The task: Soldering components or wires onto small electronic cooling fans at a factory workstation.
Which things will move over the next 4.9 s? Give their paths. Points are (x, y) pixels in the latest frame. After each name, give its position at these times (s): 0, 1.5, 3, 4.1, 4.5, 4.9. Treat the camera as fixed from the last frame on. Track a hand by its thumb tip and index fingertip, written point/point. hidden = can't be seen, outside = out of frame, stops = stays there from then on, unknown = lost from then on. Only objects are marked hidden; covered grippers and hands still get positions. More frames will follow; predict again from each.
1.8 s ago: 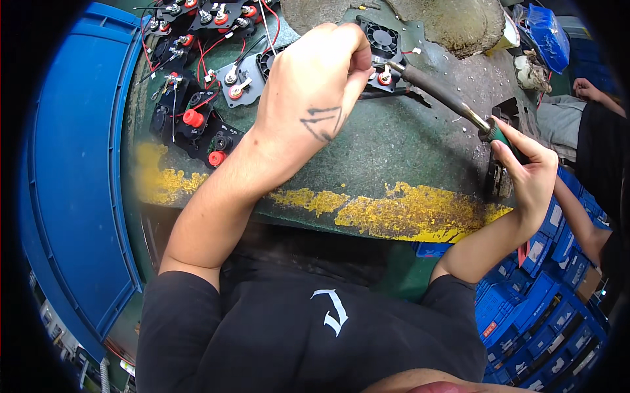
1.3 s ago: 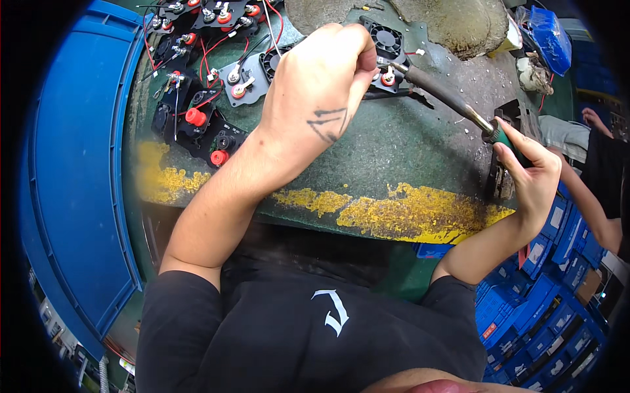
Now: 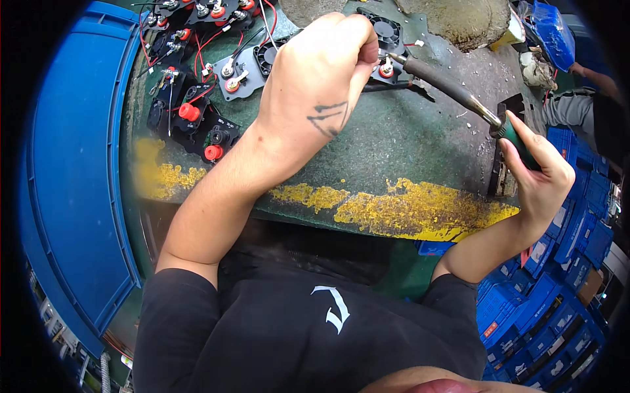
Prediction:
thin silver solder wire: (267, 25) (265, 9) (268, 23) (265, 20) (261, 13) (358, 14)
left hand: (370, 60)/(364, 52) (354, 39)/(358, 25) (378, 45)/(380, 41) (362, 53)/(364, 43) (357, 46)/(355, 33) (353, 18)/(339, 9)

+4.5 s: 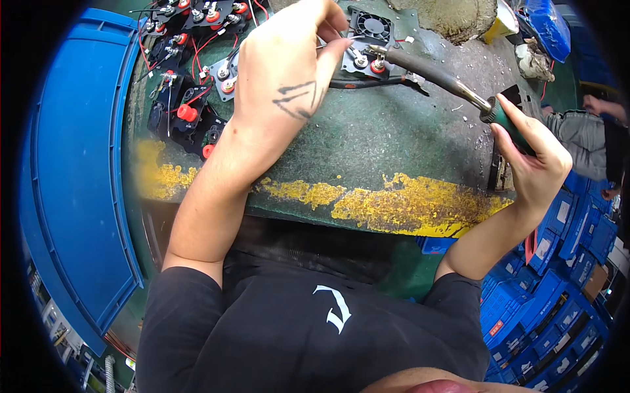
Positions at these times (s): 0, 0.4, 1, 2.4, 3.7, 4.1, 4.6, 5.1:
soldering iron with green handle: (461, 89) (466, 85) (496, 178) (479, 288) (497, 260) (491, 250) (498, 247) (504, 233)
thin silver solder wire: (253, 14) (347, 10) hidden hidden hidden (223, 27) outside outside
left hand: (348, 42)/(346, 29) (342, 15)/(328, 6) (354, 38)/(350, 11) (348, 19)/(342, 15) (274, 145)/(254, 154) (282, 178)/(268, 195) (295, 183)/(279, 198) (289, 171)/(275, 191)
right hand: (494, 125)/(503, 95) (501, 124)/(512, 96) (496, 208)/(515, 197) (465, 300)/(475, 298) (481, 283)/(491, 279) (477, 283)/(485, 279) (481, 279)/(492, 286) (497, 260)/(508, 266)

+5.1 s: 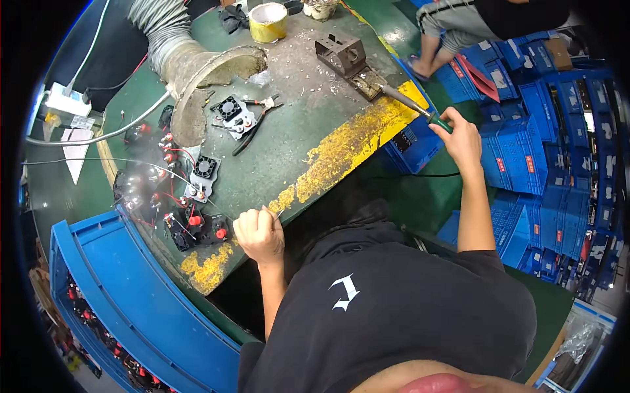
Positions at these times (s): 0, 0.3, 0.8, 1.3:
thin silver solder wire: (153, 165) (154, 167) (158, 168) (166, 173)
right hand: (433, 126)/(446, 121) (436, 120)/(443, 117) (440, 120)/(446, 107) (443, 118)/(433, 113)

